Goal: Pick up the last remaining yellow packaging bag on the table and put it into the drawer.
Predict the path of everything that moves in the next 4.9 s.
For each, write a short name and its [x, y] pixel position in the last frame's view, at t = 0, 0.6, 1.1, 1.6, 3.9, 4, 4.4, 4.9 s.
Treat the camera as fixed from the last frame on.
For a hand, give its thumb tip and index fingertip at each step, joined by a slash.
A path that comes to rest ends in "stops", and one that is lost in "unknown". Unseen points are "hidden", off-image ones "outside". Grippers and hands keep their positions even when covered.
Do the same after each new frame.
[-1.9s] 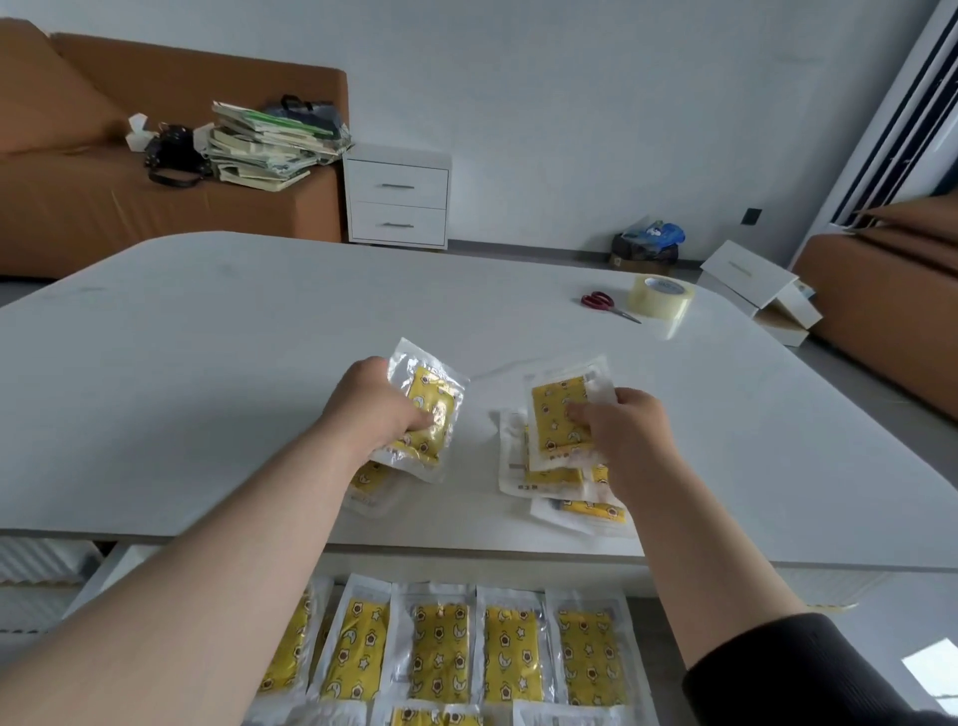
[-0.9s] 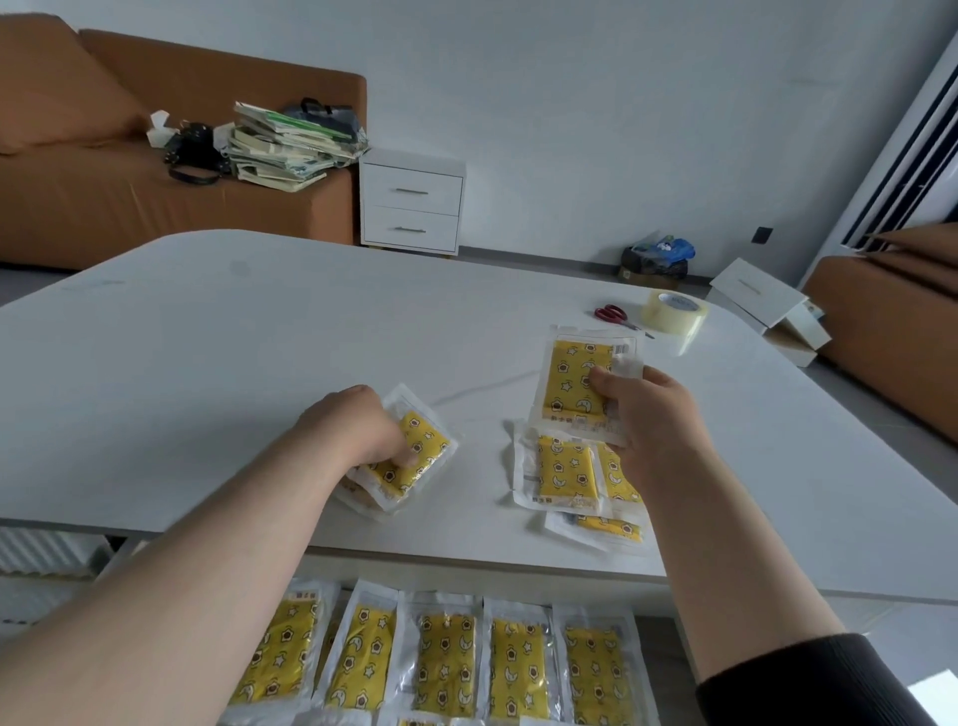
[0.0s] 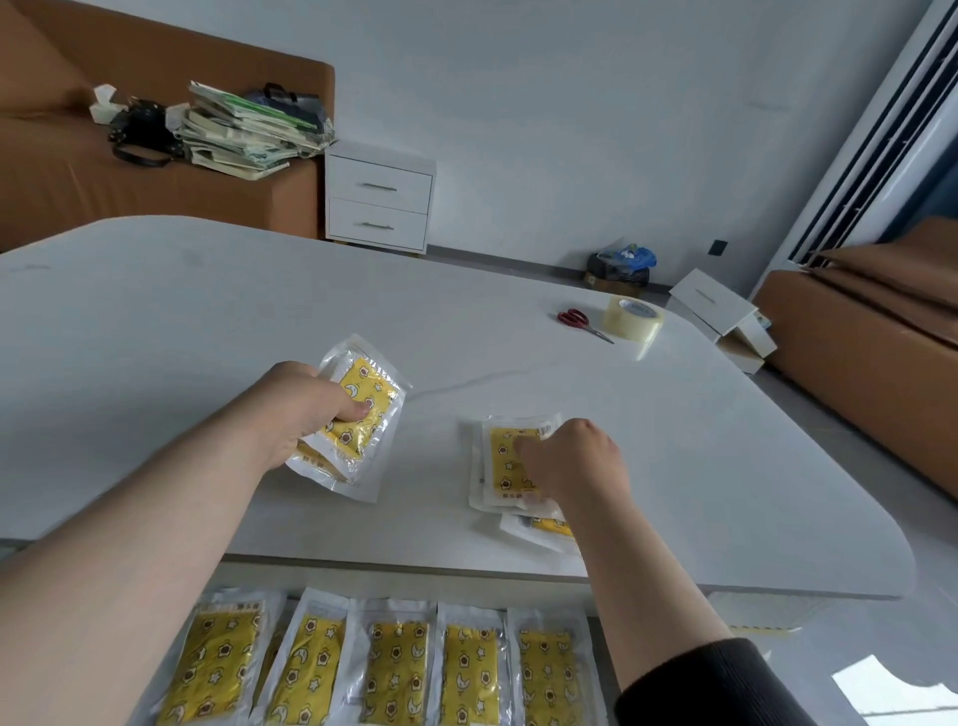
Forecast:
yellow packaging bags: [358, 409] [357, 402] [340, 398] [291, 382] [320, 650] stops
yellow packaging bags: [515, 461] [501, 459] [485, 433] [517, 398] hidden [420, 656] [401, 658] [400, 666]
left hand: [374, 413]/[348, 404] [369, 405]/[342, 395] [350, 401]/[322, 393] [282, 390]/[290, 383] [289, 650]/[293, 589] [293, 677]/[318, 590] outside/[310, 629] outside/[314, 618]
right hand: [538, 448]/[556, 458] [521, 469]/[537, 448] [502, 444]/[502, 411] [509, 415]/[507, 400] unknown

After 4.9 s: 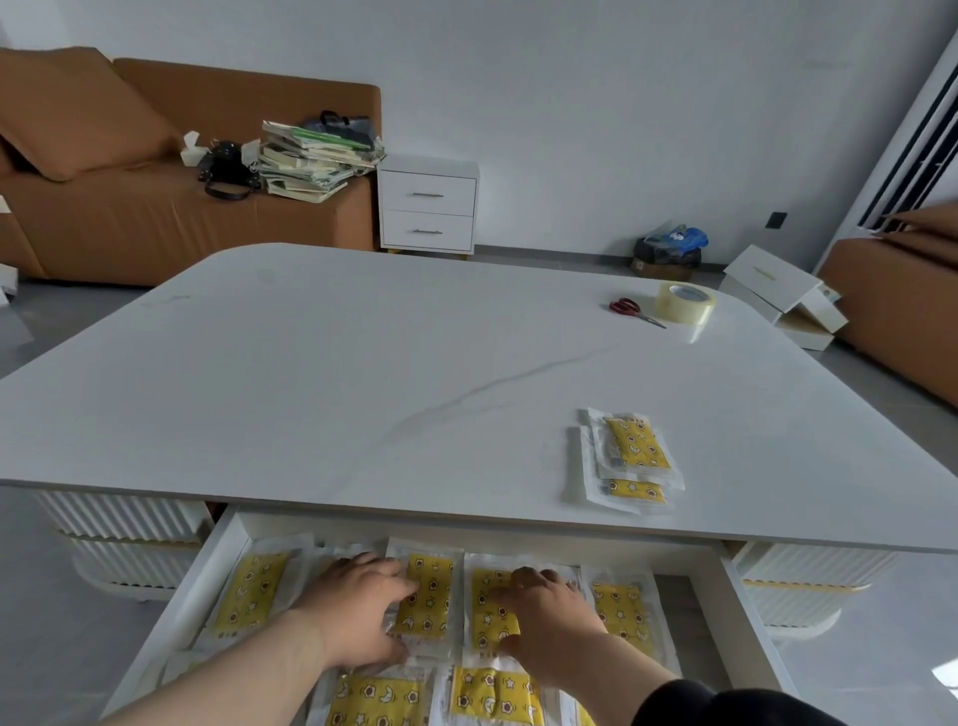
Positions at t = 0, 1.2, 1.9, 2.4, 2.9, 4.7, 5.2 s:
yellow packaging bags: [635, 451] [635, 451] [635, 451] [613, 455] [615, 458] hidden [578, 601]
left hand: [415, 646]/[423, 566] [447, 572]/[448, 547] [543, 468]/[548, 455] [515, 475]/[516, 453] [514, 474]/[515, 448] [506, 504]/[511, 501] [504, 503]/[509, 499]
right hand: [499, 635]/[488, 583] [519, 571]/[505, 563] [656, 435]/[652, 420] [605, 443]/[643, 465] [625, 477]/[647, 476] unknown

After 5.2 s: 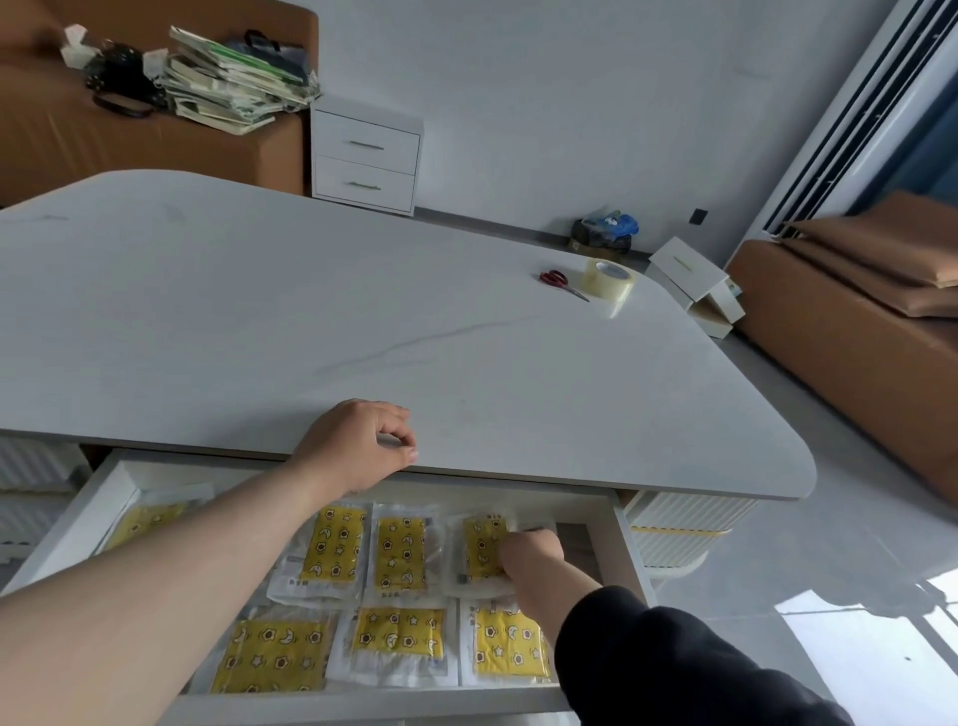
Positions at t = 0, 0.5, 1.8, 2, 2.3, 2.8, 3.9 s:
right hand: [513, 554]/[515, 542] [522, 545]/[526, 536] [447, 586]/[464, 511] [451, 594]/[462, 517] [464, 568]/[476, 508] [479, 575]/[468, 524] [470, 570]/[470, 516]

